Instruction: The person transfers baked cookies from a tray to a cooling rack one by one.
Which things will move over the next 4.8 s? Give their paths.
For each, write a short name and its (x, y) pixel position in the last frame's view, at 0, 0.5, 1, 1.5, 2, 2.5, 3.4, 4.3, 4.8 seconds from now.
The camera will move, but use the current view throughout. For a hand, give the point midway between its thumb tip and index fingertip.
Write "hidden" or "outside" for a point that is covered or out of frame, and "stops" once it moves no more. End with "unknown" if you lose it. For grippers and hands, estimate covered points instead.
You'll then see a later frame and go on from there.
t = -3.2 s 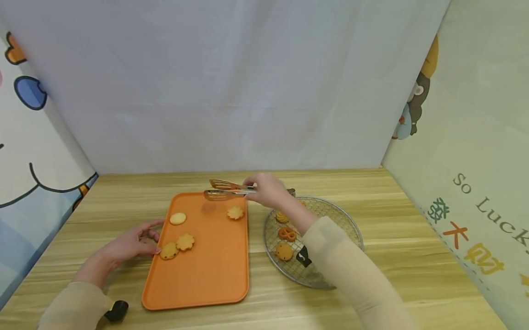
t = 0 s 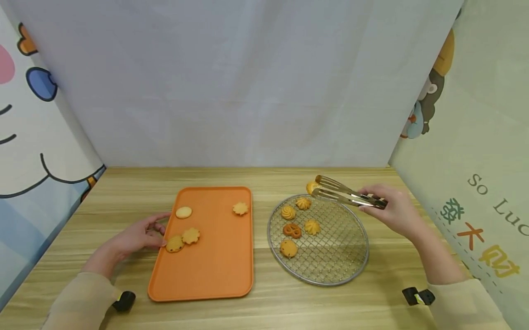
metal tongs: (355, 197) (359, 207) (357, 212) (356, 212) (358, 212) (361, 208) (330, 194) (269, 191) (239, 191)
small swirl cookie with dark center: (312, 188) (318, 198) (319, 206) (319, 208) stops
right hand: (350, 199) (351, 208) (349, 212) (349, 213) (351, 213) (352, 209) (323, 194) (263, 192) (237, 193)

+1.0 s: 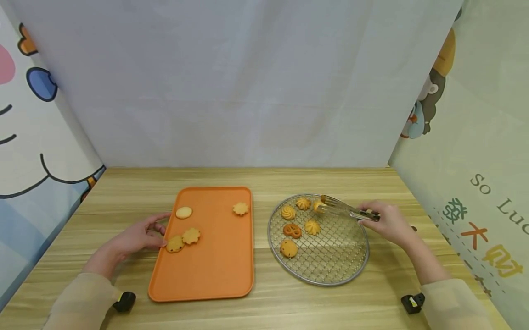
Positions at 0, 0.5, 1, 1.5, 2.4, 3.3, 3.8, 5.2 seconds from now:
metal tongs: (358, 212) (357, 212) (359, 212) (362, 208) (331, 194) (269, 191) (239, 191) (216, 210)
right hand: (350, 212) (350, 213) (352, 213) (352, 209) (323, 194) (263, 192) (237, 193) (217, 210)

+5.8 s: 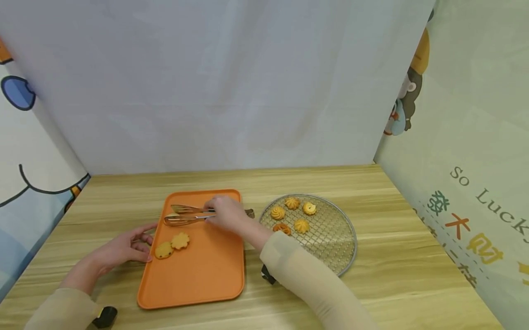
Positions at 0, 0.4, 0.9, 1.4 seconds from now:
metal tongs: (206, 214) (206, 214) (213, 209) (219, 203)
pale round cookie: (172, 218) (173, 218) (177, 214) (179, 210)
right hand: (206, 213) (206, 213) (211, 208) (216, 204)

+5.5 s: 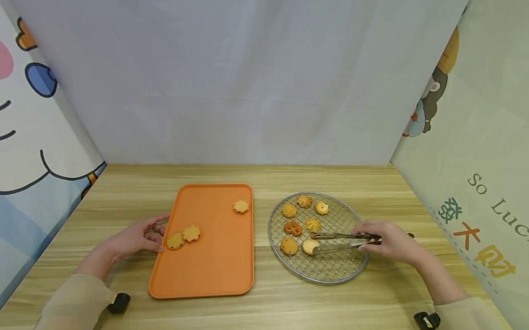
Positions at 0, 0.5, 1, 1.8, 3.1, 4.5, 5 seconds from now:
metal tongs: (358, 241) (358, 242) (359, 237) (342, 223) (255, 227) (228, 247) (222, 243)
left hand: (171, 226) (171, 226) (170, 226) (170, 226) (170, 226) (170, 238) (171, 238)
right hand: (347, 236) (347, 237) (347, 233) (332, 221) (251, 225) (225, 246) (220, 241)

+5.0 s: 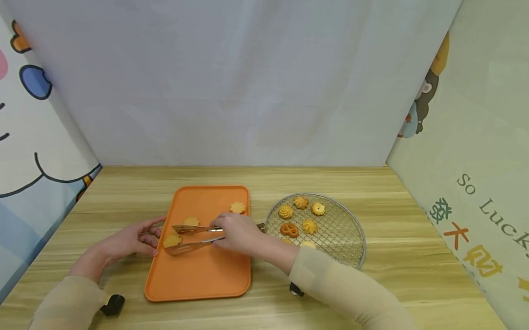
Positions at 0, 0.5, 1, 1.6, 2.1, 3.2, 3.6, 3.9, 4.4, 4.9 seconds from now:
metal tongs: (212, 235) (209, 235) (212, 235) (225, 232) (245, 222) (305, 219) (328, 217) (346, 219) (365, 223) (374, 226)
scalloped chocolate chip cookie: (172, 241) (172, 242) (174, 244) (186, 243) (203, 234) (256, 230) (278, 223) (293, 220) (314, 223) (325, 227)
left hand: (166, 228) (166, 229) (165, 228) (166, 228) (166, 229) (166, 238) stops
right hand: (211, 233) (209, 233) (210, 234) (223, 230) (242, 221) (297, 217) (318, 216) (334, 218) (352, 222) (362, 225)

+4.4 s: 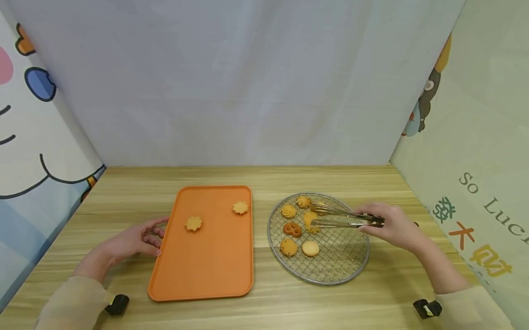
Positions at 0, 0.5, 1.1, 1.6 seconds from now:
metal tongs: (360, 219) (370, 222) (376, 228) (375, 228)
scalloped chocolate chip cookie: (312, 218) (323, 223) (330, 228) (331, 228)
right hand: (348, 218) (358, 222) (363, 225) (363, 226)

